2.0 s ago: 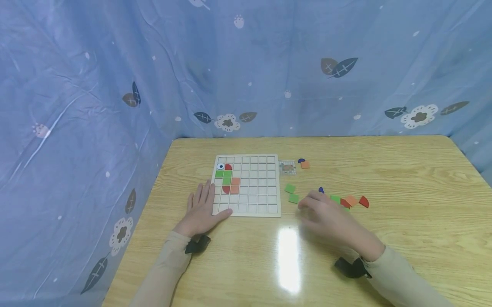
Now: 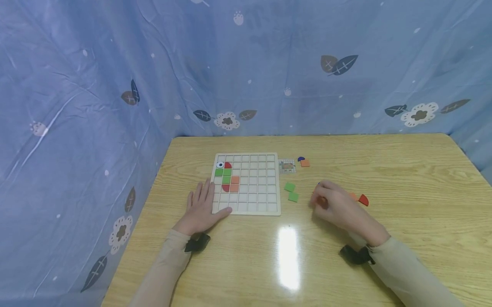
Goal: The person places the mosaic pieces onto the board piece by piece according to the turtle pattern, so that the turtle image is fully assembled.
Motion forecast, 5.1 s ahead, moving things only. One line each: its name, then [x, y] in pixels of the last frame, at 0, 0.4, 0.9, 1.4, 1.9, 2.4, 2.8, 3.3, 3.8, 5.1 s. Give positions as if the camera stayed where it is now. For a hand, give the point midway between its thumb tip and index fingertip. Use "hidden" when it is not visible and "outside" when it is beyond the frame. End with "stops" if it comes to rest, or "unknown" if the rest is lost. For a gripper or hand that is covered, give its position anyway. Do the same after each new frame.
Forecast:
orange square tile: [323, 202] [295, 190] [263, 181] [247, 179] stops
right hand: [318, 207] [291, 194] [260, 187] [245, 186] [241, 183] [241, 182] [242, 181] [258, 180] [284, 188] [337, 206]

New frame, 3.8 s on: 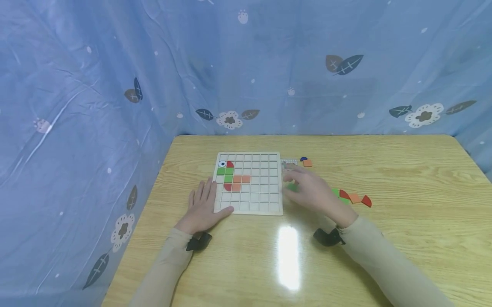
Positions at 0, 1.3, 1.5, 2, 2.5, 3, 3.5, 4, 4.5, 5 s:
green square tile: [345, 201] [343, 203] [342, 203] [341, 202] [339, 200] [339, 199] [333, 194] [305, 187] [276, 180] [252, 180]
right hand: [287, 188] [340, 207] [340, 206] [339, 205] [337, 203] [338, 202] [328, 197] [303, 188] [274, 182] [249, 183]

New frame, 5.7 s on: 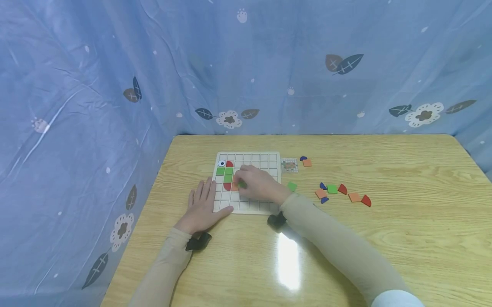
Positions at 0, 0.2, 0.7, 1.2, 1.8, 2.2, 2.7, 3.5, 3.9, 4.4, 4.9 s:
green square tile: [333, 188] [333, 188] [333, 188] [333, 188] [333, 188] [333, 188] [333, 189] [332, 189] [332, 189] [332, 190] [314, 189]
right hand: [239, 188] [239, 189] [243, 191] [243, 189] [263, 181] [286, 181] [315, 183] [330, 193] [331, 195] [329, 195] [315, 193]

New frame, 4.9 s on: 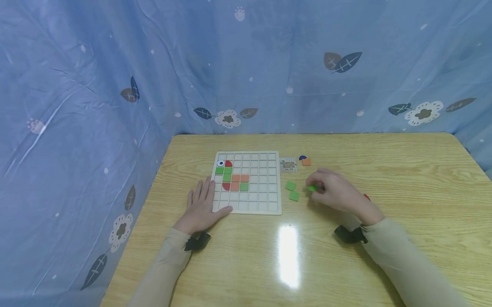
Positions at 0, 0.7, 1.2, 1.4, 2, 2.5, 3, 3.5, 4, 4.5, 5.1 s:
green square tile: [313, 188] [295, 186] [290, 179] [282, 175] [259, 175] [252, 179] stops
right hand: [314, 192] [298, 188] [290, 182] [282, 179] [256, 178] [251, 183] [252, 184] [254, 183] [267, 182] [285, 185] [321, 188]

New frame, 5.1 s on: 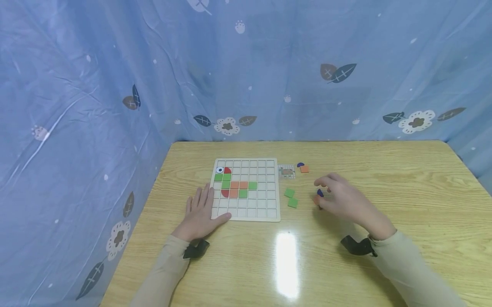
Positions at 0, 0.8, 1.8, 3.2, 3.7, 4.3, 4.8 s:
orange square tile: [352, 203] [352, 203] [337, 196] [269, 189] [254, 190] stops
red quarter-circle tile: [341, 198] [341, 198] [330, 198] stops
right hand: [319, 193] [352, 207] [335, 201] [267, 197] [252, 198] stops

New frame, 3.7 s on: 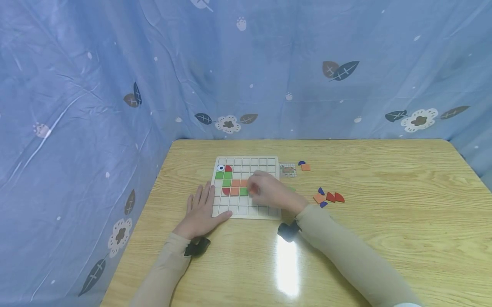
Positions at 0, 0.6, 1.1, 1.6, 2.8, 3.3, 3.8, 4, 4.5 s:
right hand: [253, 196] [252, 196] [254, 196] [262, 191] [312, 188] [316, 196] [317, 201] stops

